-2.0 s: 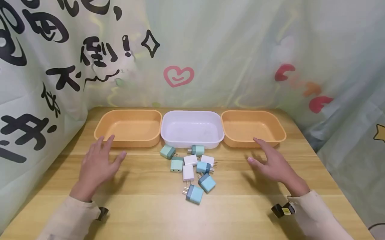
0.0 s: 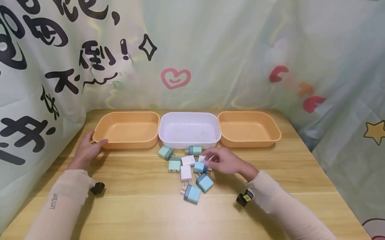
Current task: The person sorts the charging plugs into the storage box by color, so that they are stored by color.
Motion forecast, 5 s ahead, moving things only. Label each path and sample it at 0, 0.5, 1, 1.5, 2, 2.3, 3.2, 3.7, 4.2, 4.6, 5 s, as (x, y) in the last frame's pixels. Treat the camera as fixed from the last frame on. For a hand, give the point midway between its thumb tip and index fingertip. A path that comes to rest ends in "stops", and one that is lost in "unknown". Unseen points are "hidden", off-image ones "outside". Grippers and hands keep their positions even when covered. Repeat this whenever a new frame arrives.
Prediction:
blue charging plug: (201, 167) (201, 167) (200, 167) (200, 167) (198, 165) (194, 162) (179, 150) (170, 143) (161, 136) (154, 130) (147, 129)
right hand: (206, 160) (203, 165) (201, 169) (201, 168) (200, 164) (197, 161) (182, 147) (173, 139) (164, 133) (156, 127) (149, 125)

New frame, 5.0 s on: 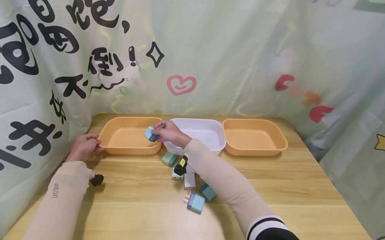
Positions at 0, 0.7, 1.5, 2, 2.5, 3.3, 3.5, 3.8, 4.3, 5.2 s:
blue charging plug: (152, 134) (144, 133) (142, 141) (142, 141) (144, 141) (148, 140) stops
right hand: (154, 130) (146, 131) (145, 140) (148, 139) (146, 136) (149, 126) (152, 125) (160, 124) (173, 130) (192, 157)

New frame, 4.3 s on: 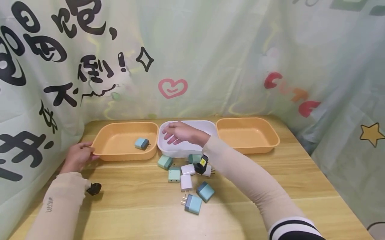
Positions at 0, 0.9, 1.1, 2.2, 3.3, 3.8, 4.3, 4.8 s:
blue charging plug: (205, 191) (205, 191) (205, 191) (205, 191) (204, 191) (206, 192) (204, 189) (202, 179)
right hand: (166, 132) (186, 159) (191, 166) (207, 185) (207, 193) (209, 189) (207, 184) (203, 174)

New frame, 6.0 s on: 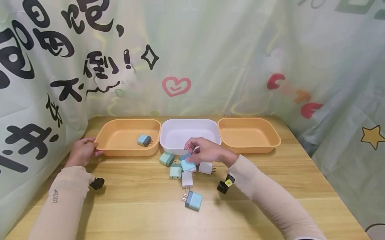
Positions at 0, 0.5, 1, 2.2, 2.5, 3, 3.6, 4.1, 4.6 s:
blue charging plug: (188, 162) (179, 158) (173, 154) (158, 145) (152, 142) (142, 140) (138, 143) (136, 145) (135, 147)
right hand: (189, 157) (181, 152) (175, 148) (161, 140) (155, 138) (145, 136) (141, 138) (139, 144) (141, 145)

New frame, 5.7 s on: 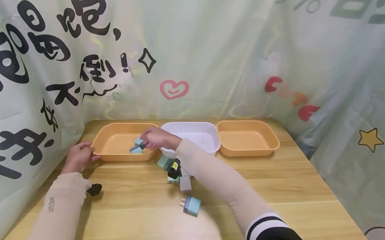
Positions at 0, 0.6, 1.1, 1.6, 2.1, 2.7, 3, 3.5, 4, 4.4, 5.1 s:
blue charging plug: (192, 205) (192, 205) (192, 205) (192, 205) (194, 205) (195, 203) (194, 203) (193, 202) (191, 197) (189, 193) (180, 186)
right hand: (143, 139) (167, 153) (185, 179) (194, 202) (195, 207) (197, 204) (196, 201) (196, 198) (194, 195) (191, 191) (183, 182)

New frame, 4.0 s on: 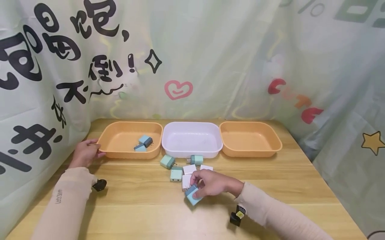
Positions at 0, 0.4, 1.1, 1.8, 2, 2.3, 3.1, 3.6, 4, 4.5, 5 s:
blue charging plug: (193, 195) (191, 190) (183, 183) (176, 173) (174, 170) (172, 166) (164, 159) (158, 151) (153, 145) (147, 142) (143, 140)
right hand: (196, 194) (193, 189) (185, 180) (177, 170) (176, 167) (174, 164) (165, 156) (160, 149) (155, 142) (149, 140) (146, 139)

